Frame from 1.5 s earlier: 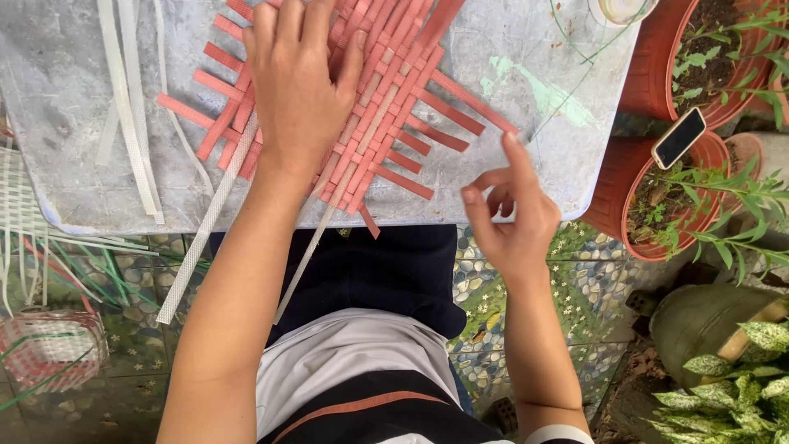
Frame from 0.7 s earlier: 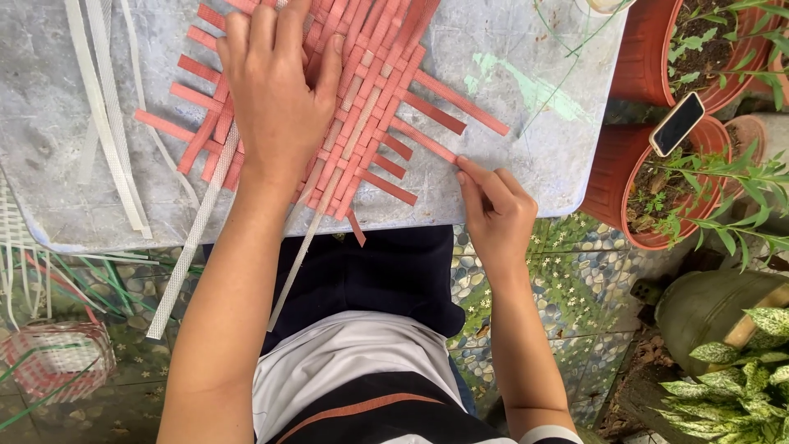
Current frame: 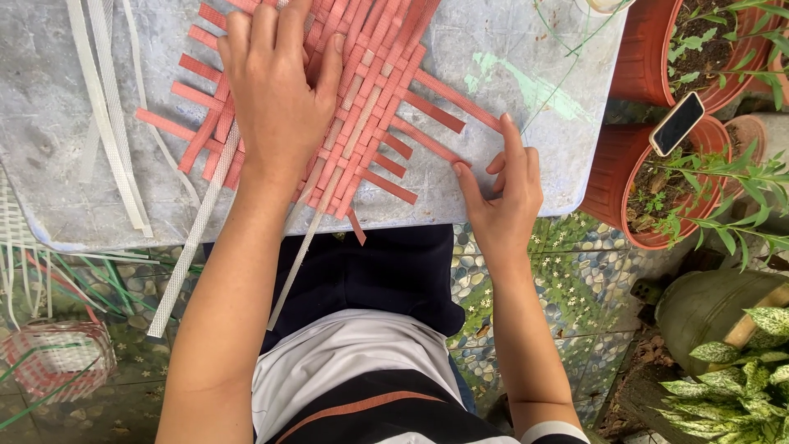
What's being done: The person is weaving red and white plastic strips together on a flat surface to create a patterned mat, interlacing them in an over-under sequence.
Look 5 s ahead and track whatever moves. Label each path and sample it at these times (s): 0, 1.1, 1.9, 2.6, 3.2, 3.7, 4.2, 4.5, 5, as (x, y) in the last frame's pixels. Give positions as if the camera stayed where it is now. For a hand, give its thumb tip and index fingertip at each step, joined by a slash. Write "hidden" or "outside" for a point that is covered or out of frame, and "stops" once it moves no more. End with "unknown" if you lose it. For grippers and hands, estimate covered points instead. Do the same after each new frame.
right hand: (459, 162)/(505, 121) (461, 165)/(490, 127) (461, 234)/(467, 207) (374, 227)/(354, 113) (401, 176)/(371, 118) (409, 177)/(359, 135) (416, 180)/(360, 136) stops

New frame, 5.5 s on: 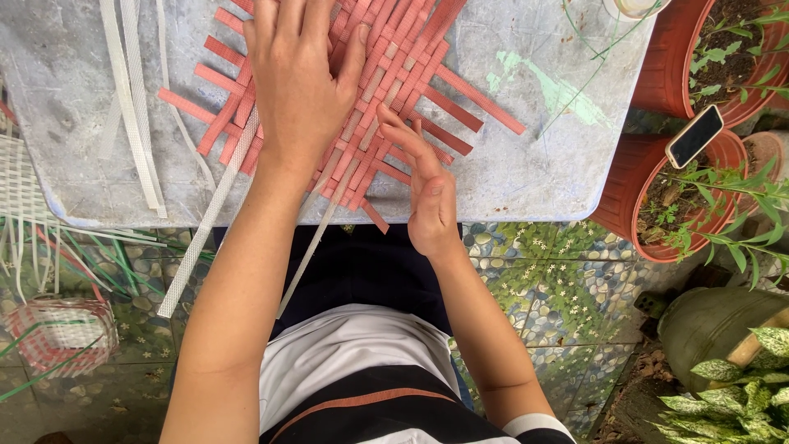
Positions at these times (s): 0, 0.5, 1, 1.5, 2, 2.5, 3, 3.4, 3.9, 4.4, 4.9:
red and white woven strip mat: (343, 72) (343, 71) (343, 72) (324, 85) (312, 73) (334, 59) (328, 56) (334, 56) stops
left hand: (359, 19)/outside (360, 21)/outside (360, 21)/outside (334, 42)/outside (327, 217)/(310, 200) (289, 172)/(293, 159) (319, 146)/(321, 150) (320, 145)/(319, 149) (324, 148)/(319, 151) (313, 147)/(316, 152) (313, 151)/(318, 157)
right hand: (439, 179)/(380, 133) (439, 181)/(380, 132) (438, 180)/(380, 132) (439, 188)/(380, 135) (449, 183)/(355, 115) (369, 271)/(339, 214) (415, 73)/(391, 67) (410, 104)/(390, 90) (402, 103)/(396, 96) stops

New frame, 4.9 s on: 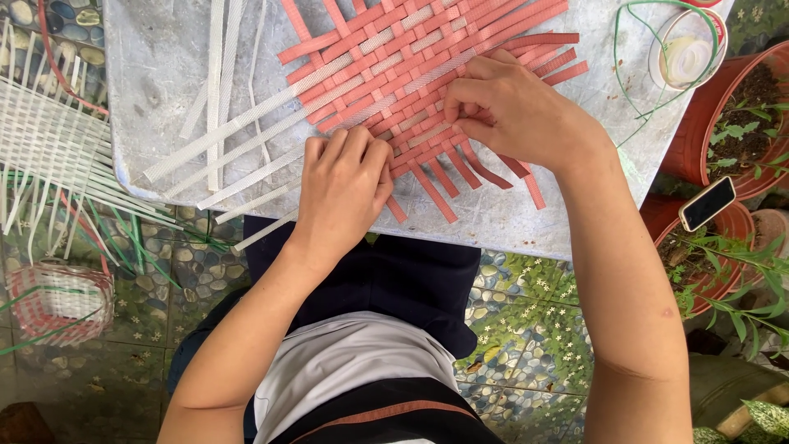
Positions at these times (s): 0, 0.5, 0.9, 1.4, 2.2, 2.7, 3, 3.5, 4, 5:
left hand: (372, 160)/(377, 166) (376, 161)/(383, 160) (366, 170)/(381, 158) (361, 152)/(368, 148) (360, 149)/(363, 142) (360, 154)/(360, 143) (339, 133)/(346, 123) (339, 139)/(332, 122) (338, 137)/(333, 126) (324, 121)/(338, 119)
right hand: (457, 124)/(456, 125) (457, 122)/(459, 123) (459, 123)/(457, 106) (464, 103)/(454, 97) (463, 102)/(454, 97) (465, 91)/(459, 92) (462, 85)/(461, 84) (462, 92)/(461, 81) (462, 98)/(446, 69) (462, 99)/(443, 71)

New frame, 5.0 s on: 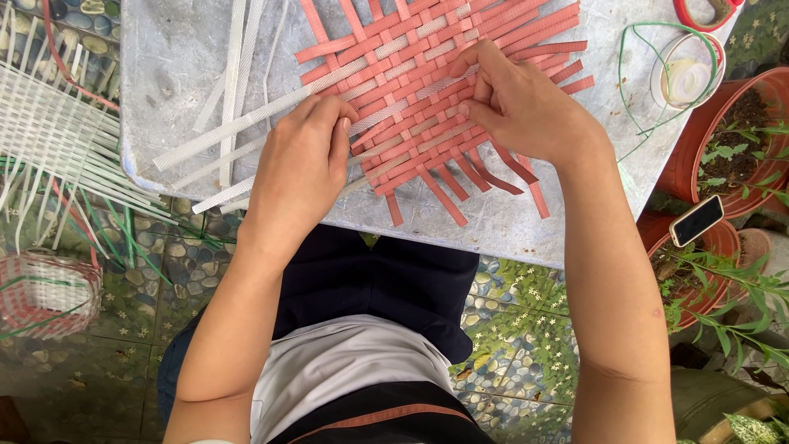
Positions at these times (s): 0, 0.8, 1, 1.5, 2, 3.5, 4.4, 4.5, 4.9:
left hand: (340, 121)/(353, 120) (330, 127)/(335, 108) (332, 131)/(337, 106) (334, 136)/(331, 115) (331, 138)/(337, 122) (331, 138)/(328, 128) (336, 133)/(323, 134) (336, 133)/(321, 129) (333, 135)/(329, 118)

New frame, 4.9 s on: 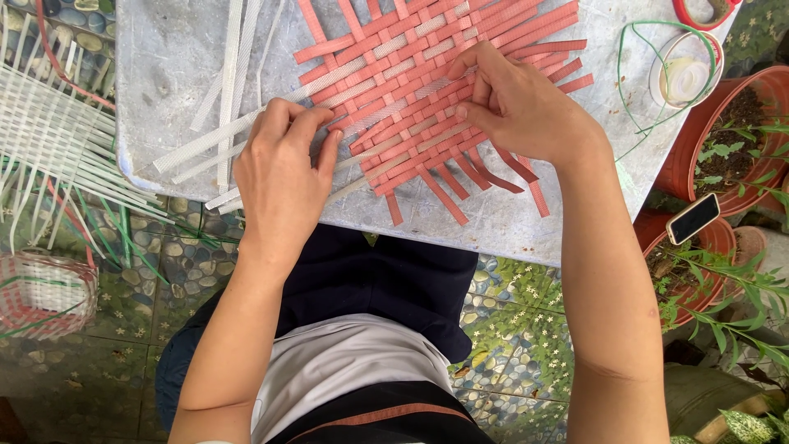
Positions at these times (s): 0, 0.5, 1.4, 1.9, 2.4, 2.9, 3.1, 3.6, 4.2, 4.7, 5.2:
left hand: (333, 134)/(328, 117) (335, 131)/(332, 116) (403, 126)/(380, 72) (398, 129)/(380, 68) (390, 123)/(367, 62) (272, 147)/(239, 105) (252, 158)/(214, 130) (166, 144)/(109, 110) (231, 169)/(211, 121) (332, 100)/(336, 92) (339, 103)/(342, 96)
right hand: (465, 108)/(455, 83) (467, 110)/(455, 82) (469, 104)/(451, 17) (466, 99)/(444, 25) (466, 101)/(455, 11) stops

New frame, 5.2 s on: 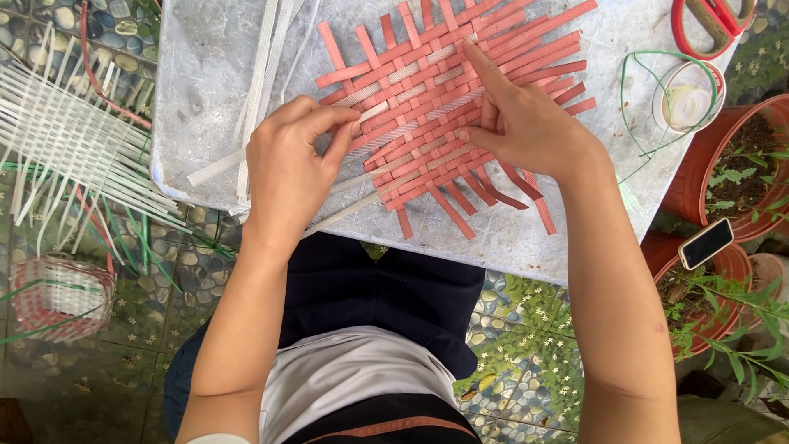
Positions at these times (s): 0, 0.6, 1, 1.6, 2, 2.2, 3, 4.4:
left hand: (353, 122)/(356, 116) (350, 119)/(354, 117) (352, 116)/(354, 111) (353, 112)/(355, 112) (357, 111)/(357, 112) (358, 111)/(358, 111) (363, 107)/(364, 110) (349, 124)/(347, 113)

